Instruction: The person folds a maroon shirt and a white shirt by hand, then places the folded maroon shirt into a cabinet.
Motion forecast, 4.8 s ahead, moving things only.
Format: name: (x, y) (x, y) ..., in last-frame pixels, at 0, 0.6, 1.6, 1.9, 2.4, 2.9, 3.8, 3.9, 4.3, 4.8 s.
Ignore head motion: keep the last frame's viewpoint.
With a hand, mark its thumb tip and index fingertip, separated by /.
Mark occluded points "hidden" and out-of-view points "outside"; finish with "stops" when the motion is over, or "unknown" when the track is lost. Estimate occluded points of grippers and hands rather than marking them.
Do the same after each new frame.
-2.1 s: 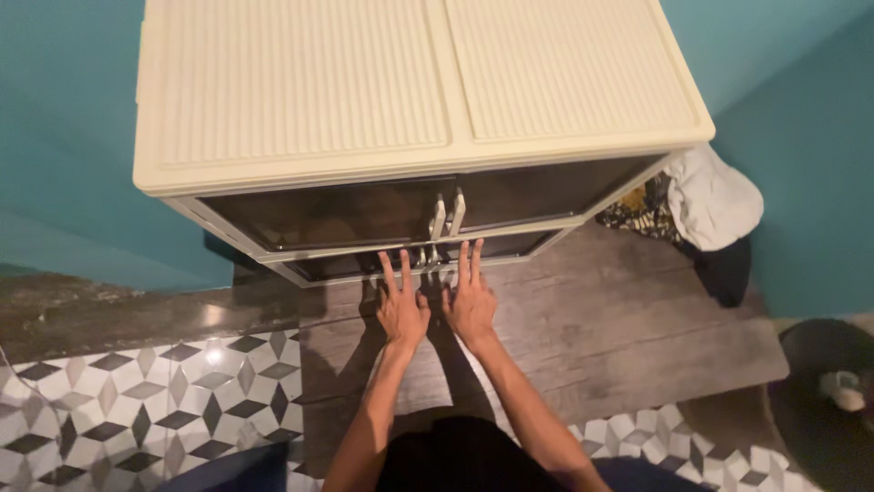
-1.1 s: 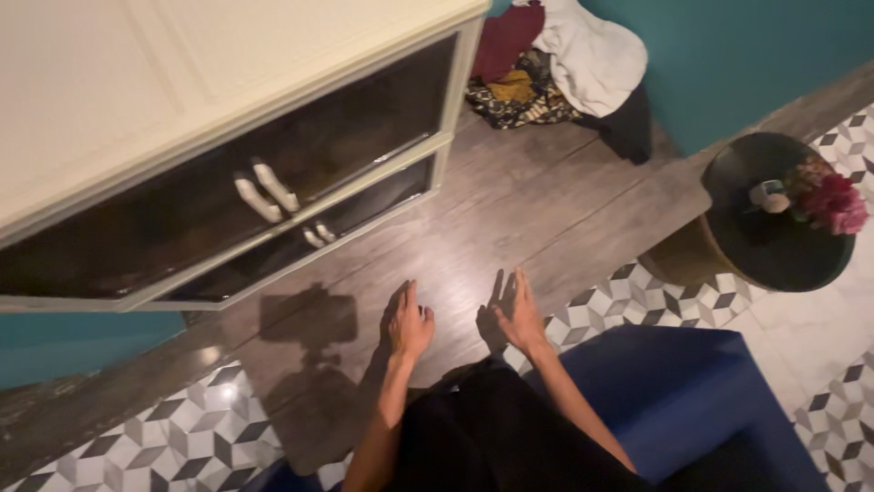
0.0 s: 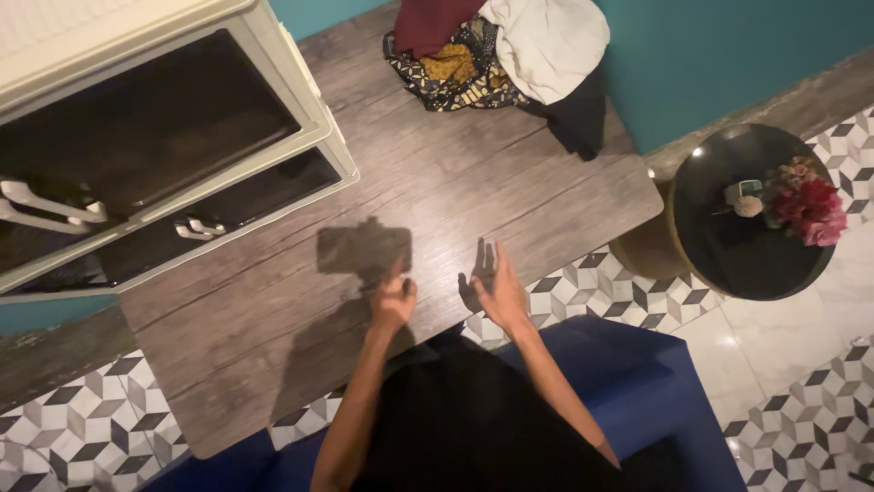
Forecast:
maroon shirt: (430, 21) (430, 21) (430, 21) (430, 21) (485, 12) (452, 203) (465, 230) (468, 233) (478, 238) (477, 244)
left hand: (411, 283)/(398, 256) (455, 227)/(443, 201) outside outside (505, 38)/(509, 16) (436, 214)/(424, 213) (463, 291)/(464, 280) (467, 297)/(462, 281) (456, 285)/(449, 250) (458, 280)/(450, 272)
right hand: (474, 282)/(503, 241) (522, 216)/(544, 176) (545, 85)/(573, 43) (544, 84)/(571, 42) (535, 93)/(560, 50) (525, 126)/(542, 83) (504, 266)/(496, 260) (509, 279)/(504, 275) (498, 300)/(509, 265) (517, 261)/(514, 258)

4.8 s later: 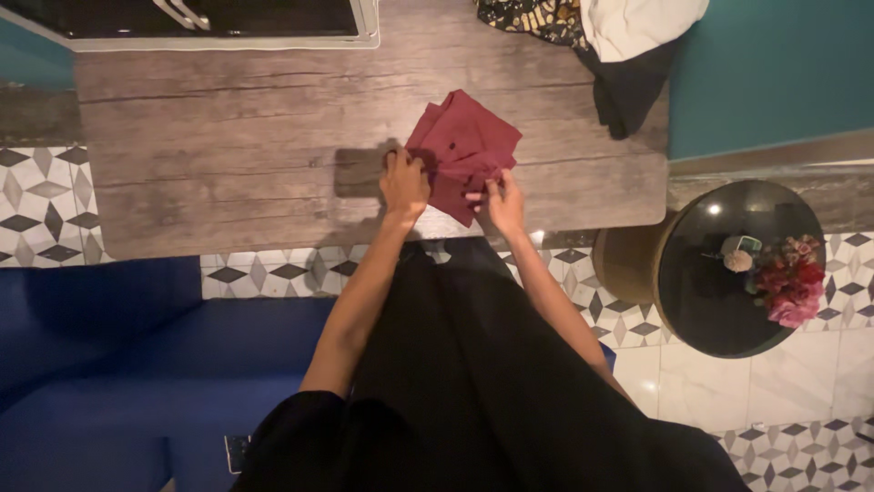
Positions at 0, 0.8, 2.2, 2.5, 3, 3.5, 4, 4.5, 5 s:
maroon shirt: (460, 150) (478, 141) (472, 145) (533, 135) (473, 149) (430, 133) (440, 135) (437, 130) (446, 137)
left hand: (425, 175)/(421, 164) (455, 124)/(437, 105) (372, 150)/(377, 152) (413, 159)/(419, 152) (381, 189)/(390, 184) (361, 196)/(347, 197) (429, 211)/(410, 165) stops
right hand: (490, 182)/(489, 178) (514, 98)/(546, 78) (612, 120)/(591, 113) (714, 80)/(736, 48) (549, 70)/(561, 48) (474, 64)/(490, 11) (536, 183)/(562, 163) (600, 143)/(604, 137) (572, 187)/(597, 171)

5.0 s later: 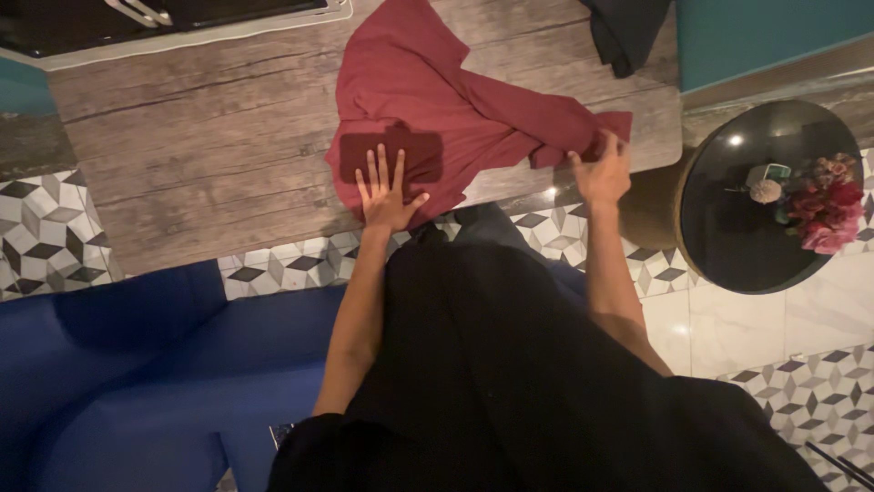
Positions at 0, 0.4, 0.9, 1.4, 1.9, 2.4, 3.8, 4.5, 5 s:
maroon shirt: (437, 120) (435, 120) (437, 125) (443, 138) (441, 133) (455, 131) (465, 67) (472, 64) (463, 69)
left hand: (429, 197)/(400, 150) (431, 197)/(402, 150) (432, 204)/(403, 154) (402, 184)/(399, 150) (425, 179)/(400, 141) (393, 153)/(393, 115) (415, 58)/(401, 17) (444, 52)/(436, 11) (396, 60)/(388, 21)
right hand: (575, 158)/(600, 138) (597, 137)/(610, 131) (604, 163)/(628, 151) (496, 159)/(501, 119) (563, 185)/(574, 170) (618, 191)/(638, 169) (540, 25)/outside (538, 25)/outside (557, 43)/outside

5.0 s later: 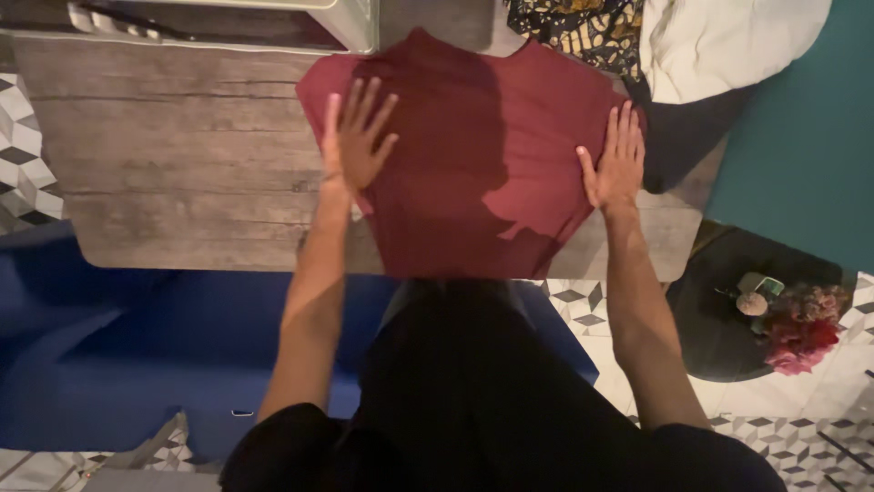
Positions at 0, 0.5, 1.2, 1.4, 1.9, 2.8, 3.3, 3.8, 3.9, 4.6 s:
maroon shirt: (471, 157) (467, 174) (474, 208) (475, 202) (475, 197) (468, 215) (485, 202) (488, 194) stops
left hand: (399, 136)/(397, 93) (409, 209)/(387, 172) (385, 252)/(341, 227) (387, 273)/(354, 258) (372, 266)/(362, 265) (413, 251)/(397, 220) (433, 228)/(401, 194) (585, 196)/(611, 153) (598, 193)/(621, 156) (604, 190)/(610, 137)
right hand: (582, 147)/(621, 109) (499, 217)/(537, 183) (547, 269)/(594, 256) (560, 286)/(581, 288) (568, 289)/(575, 288) (579, 213)/(607, 184) (603, 205)/(638, 194) (624, 197)/(641, 193) (631, 200)/(633, 203) (631, 206)/(657, 198)

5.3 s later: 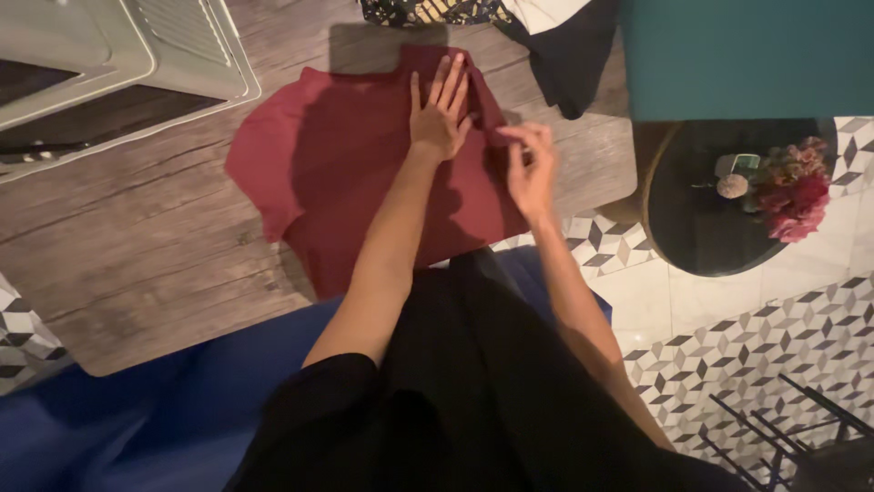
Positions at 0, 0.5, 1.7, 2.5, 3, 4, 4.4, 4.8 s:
maroon shirt: (380, 167) (380, 170) (392, 158) (397, 159) (402, 158) (388, 161) (378, 161) (362, 178)
left hand: (472, 116)/(465, 67) (454, 119)/(457, 93) (440, 94)/(450, 64) (457, 108)/(449, 97) (504, 157)/(506, 122) (459, 160)/(437, 117) (354, 195)/(327, 168) (271, 219)/(230, 224)
right hand: (517, 141)/(508, 131) (472, 180)/(504, 142) (534, 145)/(542, 144) (514, 158)/(532, 140) (518, 153)/(530, 140) (467, 134)/(470, 89) (445, 138)/(449, 94) (438, 144)/(440, 100)

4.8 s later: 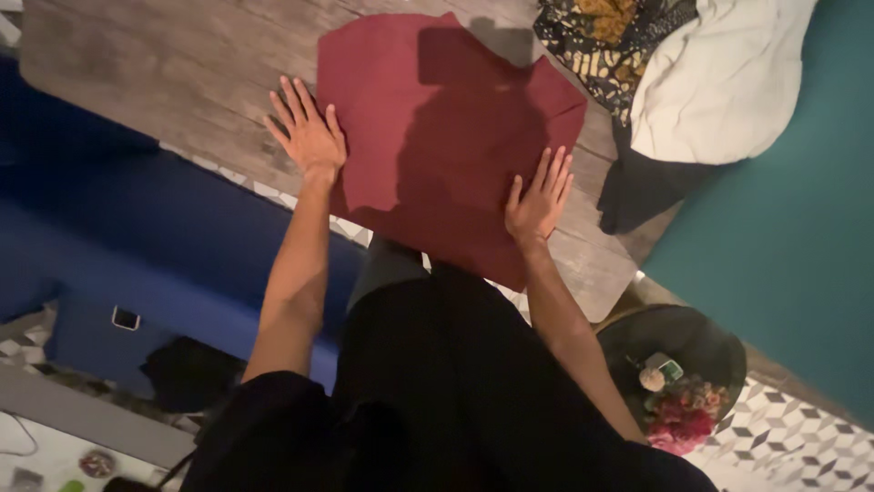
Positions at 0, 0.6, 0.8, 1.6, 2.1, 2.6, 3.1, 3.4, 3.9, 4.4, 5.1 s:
maroon shirt: (440, 148) (426, 150) (429, 153) (438, 150) (417, 155) (415, 175) (428, 173) (447, 174) (445, 169) (446, 175) (437, 173)
left hand: (335, 108)/(298, 79) (337, 129)/(319, 127) (346, 134)/(331, 130) (359, 151)/(346, 142) (328, 148)/(315, 152) (349, 203)/(346, 202) (368, 210)/(360, 194) (360, 210)/(342, 182) (345, 209)/(338, 204) (349, 216)/(338, 209) (351, 190)/(345, 184)
right hand: (517, 178)/(549, 150) (491, 139)/(511, 102) (416, 103)/(419, 65) (358, 84)/(344, 74) (372, 76)/(355, 60) (414, 124)/(392, 122) (430, 141)/(423, 129) (412, 181)/(392, 156) (444, 213)/(451, 209) (406, 91)/(421, 86) (416, 116)/(425, 99)

